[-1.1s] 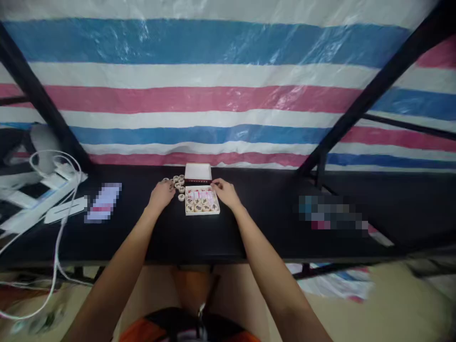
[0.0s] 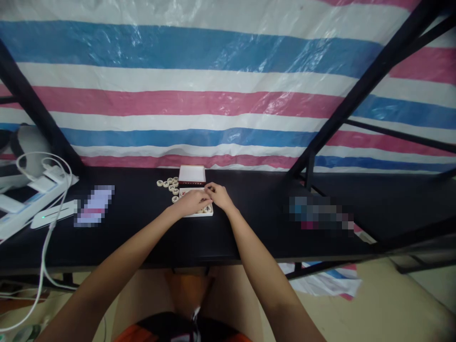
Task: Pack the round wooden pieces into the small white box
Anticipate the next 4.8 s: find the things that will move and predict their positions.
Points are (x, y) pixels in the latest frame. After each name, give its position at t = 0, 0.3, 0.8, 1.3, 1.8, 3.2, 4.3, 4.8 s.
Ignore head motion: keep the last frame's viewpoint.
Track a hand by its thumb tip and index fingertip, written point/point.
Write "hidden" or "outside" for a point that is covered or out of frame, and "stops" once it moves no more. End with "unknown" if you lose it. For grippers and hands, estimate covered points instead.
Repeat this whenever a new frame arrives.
round wooden piece: (160, 182) (160, 182) (160, 183) (169, 188) (180, 194) (183, 197) stops
round wooden piece: (175, 199) (175, 199) (175, 199) (175, 199) (175, 199) (175, 199) (187, 194) (189, 197)
left hand: (211, 201)/(207, 206) (205, 196)/(201, 204) (162, 187)/(163, 183) (157, 189)/(158, 188) (184, 193)/(185, 193) (173, 195)/(174, 195) (193, 195)/(194, 194) (193, 197)/(191, 201)

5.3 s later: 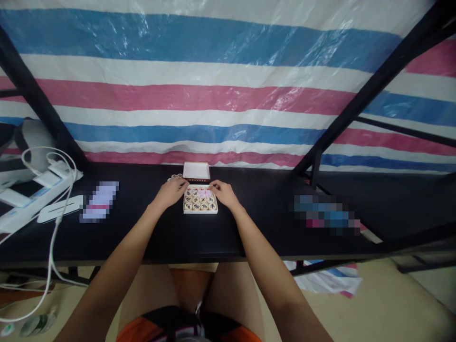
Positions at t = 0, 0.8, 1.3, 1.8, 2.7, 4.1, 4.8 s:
round wooden piece: hidden (179, 189) (181, 188) (201, 192) stops
round wooden piece: hidden hidden hidden (176, 184) (175, 185) (177, 188) (198, 187)
left hand: (187, 184)/(189, 186) (183, 193)/(181, 193) (186, 191)/(186, 189) (203, 194)/(205, 195) (180, 186)/(181, 182) (177, 191)/(179, 190) (200, 190)/(200, 187)
right hand: (212, 187)/(209, 187) (212, 187)/(209, 187) (212, 186)/(209, 187) (211, 186)/(209, 187) (208, 191)/(206, 185) (212, 185)/(206, 185) (200, 188)/(198, 186)

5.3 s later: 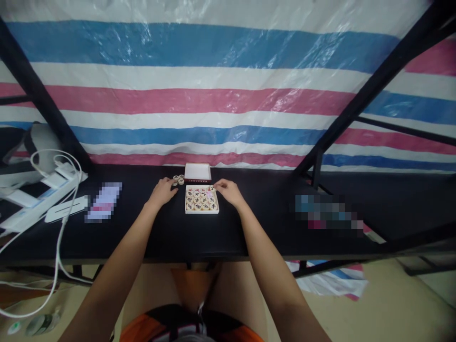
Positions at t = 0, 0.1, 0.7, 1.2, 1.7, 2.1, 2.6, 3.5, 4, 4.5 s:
round wooden piece: (174, 182) (174, 183) (175, 184) (188, 188) stops
round wooden piece: (175, 178) (175, 178) (175, 178) (175, 178) (175, 178) (175, 178) (176, 178) (195, 187) stops
left hand: (176, 188)/(176, 181) (176, 188)/(176, 182) (176, 187)/(176, 185) (192, 190)/(192, 188) (190, 188)/(191, 190) (194, 191)/(195, 191) (179, 186)/(180, 179) (195, 189)/(198, 187) (192, 186)/(196, 186) (180, 187)/(181, 184)

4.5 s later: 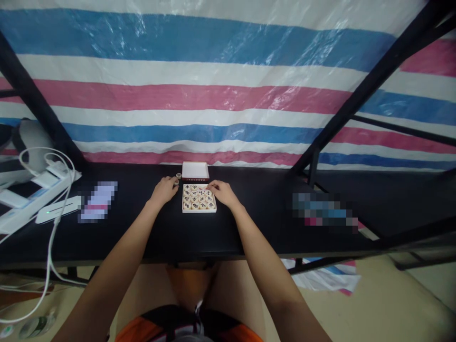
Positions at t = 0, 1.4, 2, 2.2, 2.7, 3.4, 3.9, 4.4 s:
round wooden piece: (177, 181) (207, 186) (201, 188) stops
round wooden piece: (179, 176) (179, 176) (179, 176) (178, 175) (173, 179) (198, 183) (209, 186) (208, 188)
left hand: (177, 186)/(178, 183) (177, 183)/(179, 181) (177, 184)/(179, 182) (178, 183)/(180, 176) (173, 183)/(174, 182) (200, 190)/(198, 187) (179, 183)/(180, 184) (183, 186)/(183, 186)
right hand: (211, 187)/(207, 188) (209, 188)/(207, 186) (211, 185)/(206, 185) (212, 187)/(208, 187) (211, 186)/(204, 188) (200, 185)/(197, 183) (211, 183)/(210, 185) (211, 180)/(207, 179)

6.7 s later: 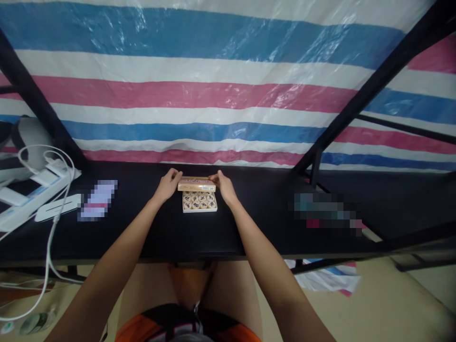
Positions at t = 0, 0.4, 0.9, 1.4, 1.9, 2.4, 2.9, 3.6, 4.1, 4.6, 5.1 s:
small white box: (199, 199) (199, 199) hidden hidden hidden hidden hidden hidden (195, 177) (199, 178) hidden
yellow printed box lid: (197, 183) (200, 195) (200, 197) (199, 191) (194, 190) (194, 184) (193, 180) (194, 176) (195, 185) (199, 188) (194, 176)
left hand: (182, 173)/(180, 178) (189, 186)/(185, 185) (191, 200)/(190, 187) (190, 191)/(188, 181) (188, 203)/(186, 187) (186, 185)/(178, 190) (187, 179)/(183, 173) (189, 179)/(185, 177) (182, 181)/(186, 175) (186, 180)/(187, 176) (188, 175)/(186, 174)
right hand: (220, 171)/(211, 180) (212, 177)/(213, 186) (206, 185)/(200, 182) (212, 182)/(212, 186) (204, 183)/(203, 181) (205, 184)/(209, 188) (201, 187)/(202, 181) (205, 180)/(204, 182) (209, 183)/(208, 177) (212, 181)/(211, 174) (205, 180)/(206, 177)

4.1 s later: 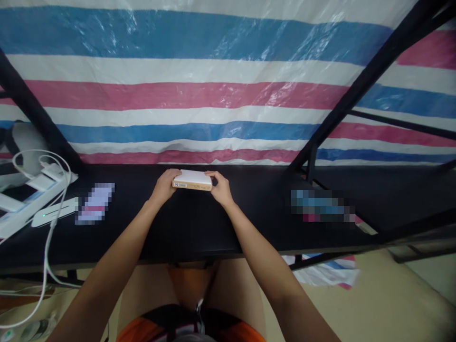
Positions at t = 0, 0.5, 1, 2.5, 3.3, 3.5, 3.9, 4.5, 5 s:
small white box: (192, 177) (196, 177) hidden (199, 166) hidden hidden hidden (191, 187) (191, 187)
yellow printed box lid: (192, 185) (196, 188) (191, 176) (198, 185) (194, 176) (192, 177) (191, 182) (196, 167) (199, 168)
left hand: (179, 182)/(183, 175) (183, 180)/(184, 176) (185, 175)/(183, 174) (186, 174)/(180, 174) (185, 177)/(180, 166) (187, 181)/(183, 177) (186, 183)/(181, 187) (180, 174)/(182, 165) (180, 174)/(183, 168)
right hand: (206, 182)/(205, 176) (209, 180)/(207, 174) (202, 180)/(203, 176) (211, 174)/(210, 167) (205, 179)/(202, 176) (205, 179)/(201, 176) (203, 182)/(201, 183) (211, 173)/(210, 166) (215, 172)/(214, 168)

